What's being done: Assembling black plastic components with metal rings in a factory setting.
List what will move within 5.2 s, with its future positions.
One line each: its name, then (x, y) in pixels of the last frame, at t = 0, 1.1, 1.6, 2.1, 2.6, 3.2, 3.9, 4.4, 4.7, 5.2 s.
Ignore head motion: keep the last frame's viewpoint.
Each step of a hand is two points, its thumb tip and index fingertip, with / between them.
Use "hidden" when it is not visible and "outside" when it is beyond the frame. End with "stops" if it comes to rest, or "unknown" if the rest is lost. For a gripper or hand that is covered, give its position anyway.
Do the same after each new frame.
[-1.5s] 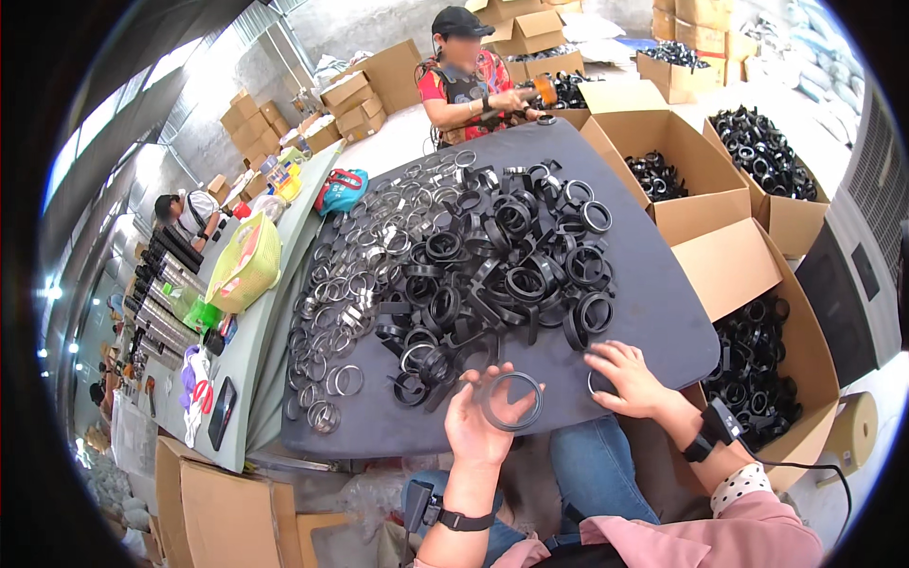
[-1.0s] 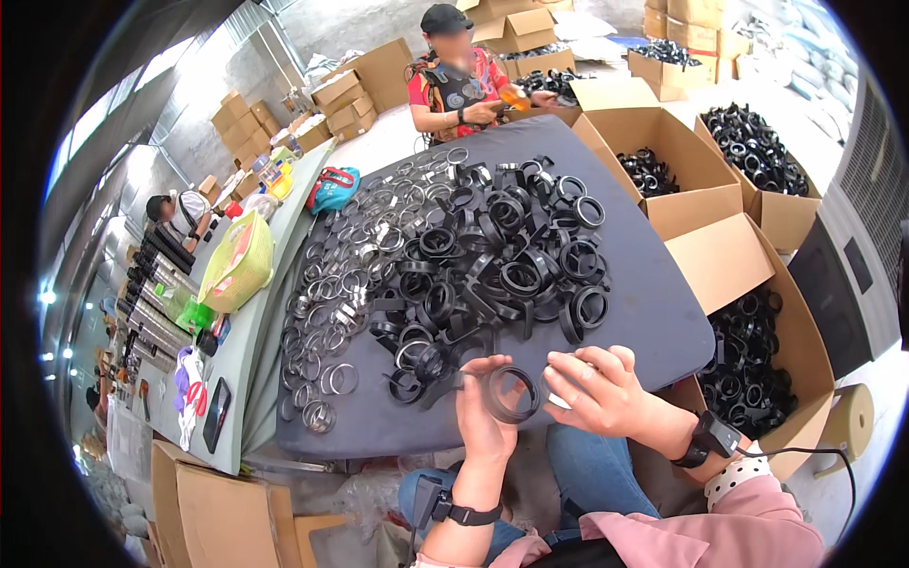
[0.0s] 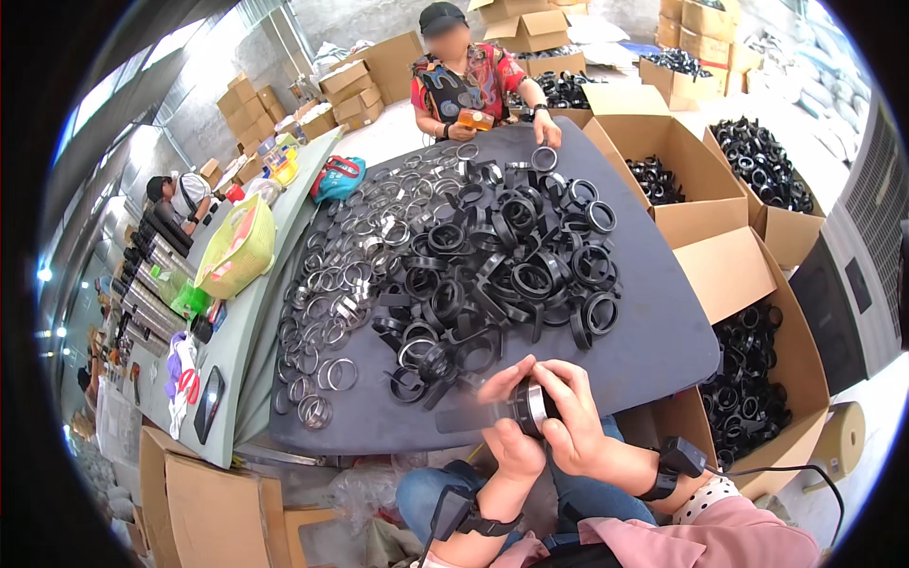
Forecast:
black plastic ring with handle: (520, 408) (536, 426) (552, 391) (648, 242) (585, 188) (566, 163) stops
silver metal ring: (535, 408) (553, 421) (570, 387) (654, 243) (588, 186) (569, 160) stops
black plastic ring with handle: (599, 312) (599, 312) (599, 312) (599, 312) (599, 312) (610, 303) (535, 374) (339, 386) (296, 400) (316, 408)
left hand: (493, 426)/(509, 368) (529, 452)/(511, 368) (573, 411)/(536, 346) (557, 381)/(525, 341) (583, 400)/(579, 362) (579, 412)/(579, 387) (531, 391)/(545, 368) (366, 385)/(361, 373) (330, 408)/(324, 391) (324, 421)/(351, 382)
right hand: (539, 421)/(539, 368) (556, 445)/(546, 386) (574, 414)/(566, 365) (644, 239)/(662, 229) (579, 187)/(593, 185) (612, 318)/(626, 287) (585, 342)/(583, 327) (374, 339)/(372, 334) (364, 364)/(365, 355) (368, 386)/(350, 366)

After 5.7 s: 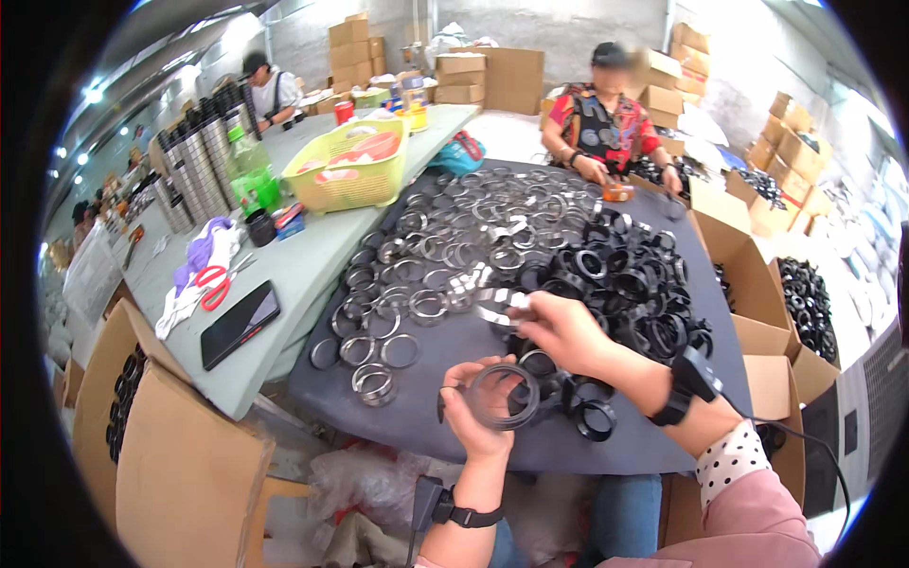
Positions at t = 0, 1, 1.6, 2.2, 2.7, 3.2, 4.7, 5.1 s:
black plastic ring with handle: (501, 396) (672, 438) (666, 433) (645, 437) (651, 432) (652, 430) (641, 429) (642, 444)
silver metal ring: (501, 307) (719, 435) (683, 434) (662, 437) (642, 440) (646, 438) (643, 435) (646, 447)
left hand: (434, 391)/(475, 369) (645, 436)/(637, 418) (648, 435)/(638, 416) (629, 424)/(628, 419) (629, 424)/(630, 422) (632, 426)/(637, 419) (633, 431)/(635, 410) (621, 445)/(634, 408)
right hand: (522, 330)/(515, 317) (718, 416)/(731, 416) (678, 429)/(677, 421) (687, 436)/(693, 403) (628, 457)/(649, 418) (630, 457)/(649, 419) (628, 453)/(646, 412) (634, 468)/(637, 424)

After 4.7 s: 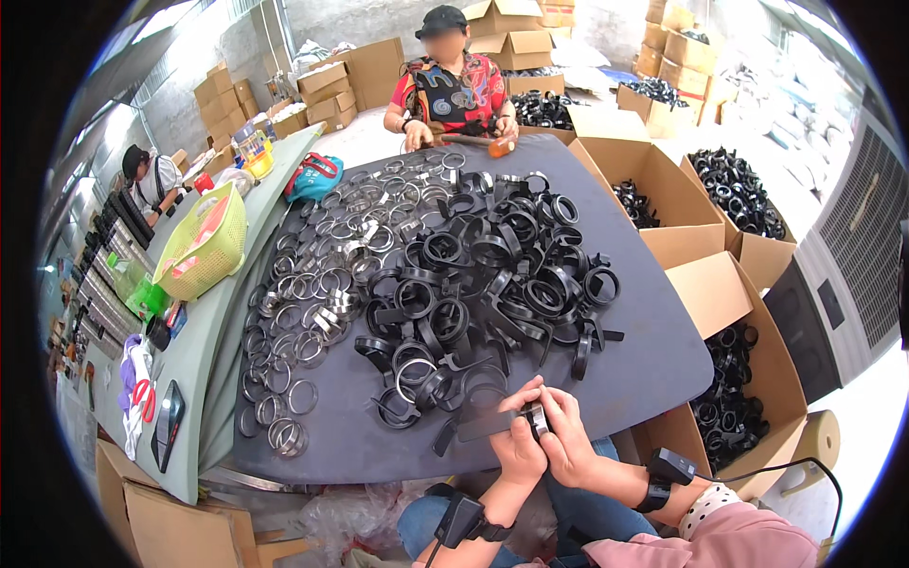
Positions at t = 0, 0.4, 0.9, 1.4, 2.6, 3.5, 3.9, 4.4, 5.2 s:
black plastic ring with handle: (524, 420) (522, 442) (616, 302) (577, 212) (547, 197) stops
silver metal ring: (538, 420) (536, 439) (626, 299) (583, 212) (548, 194) stops
black plastic ring with handle: (601, 285) (601, 285) (601, 285) (601, 285) (573, 228) (305, 454) (365, 425) (468, 407) (450, 415)
silver metal ring: (301, 396) (301, 396) (301, 396) (301, 396) (301, 396) (349, 394) (383, 392) (483, 403) (522, 388)
left hand: (518, 422)/(530, 390) (499, 446)/(522, 391) (523, 424)/(506, 372) (574, 439)/(549, 392) (562, 411)/(537, 374) (332, 427)/(304, 419) (359, 406)/(361, 384) (448, 411)/(470, 363) (375, 419)/(439, 362)
right hand: (540, 436)/(544, 389) (542, 458)/(535, 407) (621, 313)/(624, 283) (571, 218)/(587, 205) (588, 215)/(577, 208) (326, 410)/(305, 369) (413, 399)/(368, 374) (484, 441)/(493, 417) (520, 413)/(515, 353)

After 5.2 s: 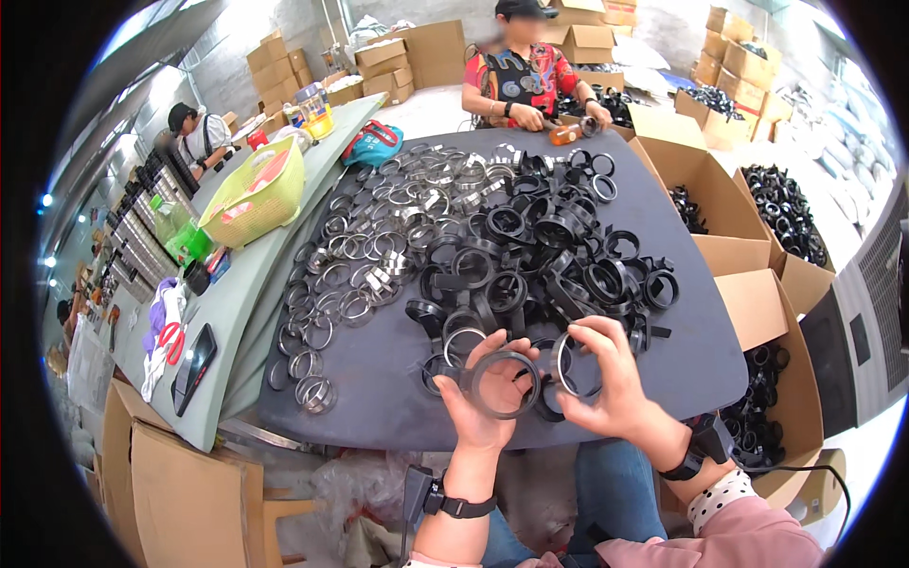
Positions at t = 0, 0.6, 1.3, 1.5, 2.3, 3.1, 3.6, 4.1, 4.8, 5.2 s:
black plastic ring with handle: (503, 383) (595, 402) (810, 396) (779, 507) hidden hidden hidden hidden hidden hidden
silver metal ring: (577, 365) (596, 361) (601, 368) (601, 368) (601, 368) (601, 368) (597, 372) (581, 389) (550, 394) (548, 390)
black plastic ring with handle: hidden (549, 358) (549, 358) (549, 358) (573, 385) (519, 391) (533, 385) (557, 386) (538, 393) (535, 390)
left hand: (426, 379)/(497, 330) (585, 394)/(582, 368) (574, 411)/(579, 375) (540, 401)/(547, 364) (583, 428)/(536, 341) (483, 379)/(525, 350) (516, 369)/(527, 354) (509, 364)/(557, 351) (518, 393)/(555, 356) (524, 389)/(548, 352)
right hand: (570, 390)/(576, 328) (599, 392)/(590, 354) (784, 424)/(808, 385) (777, 521)/(780, 498) (670, 447)/(669, 404) (606, 348)/(603, 326) (587, 397)/(608, 347) (572, 421)/(601, 353) (544, 423)/(558, 361) (544, 415)/(553, 359)

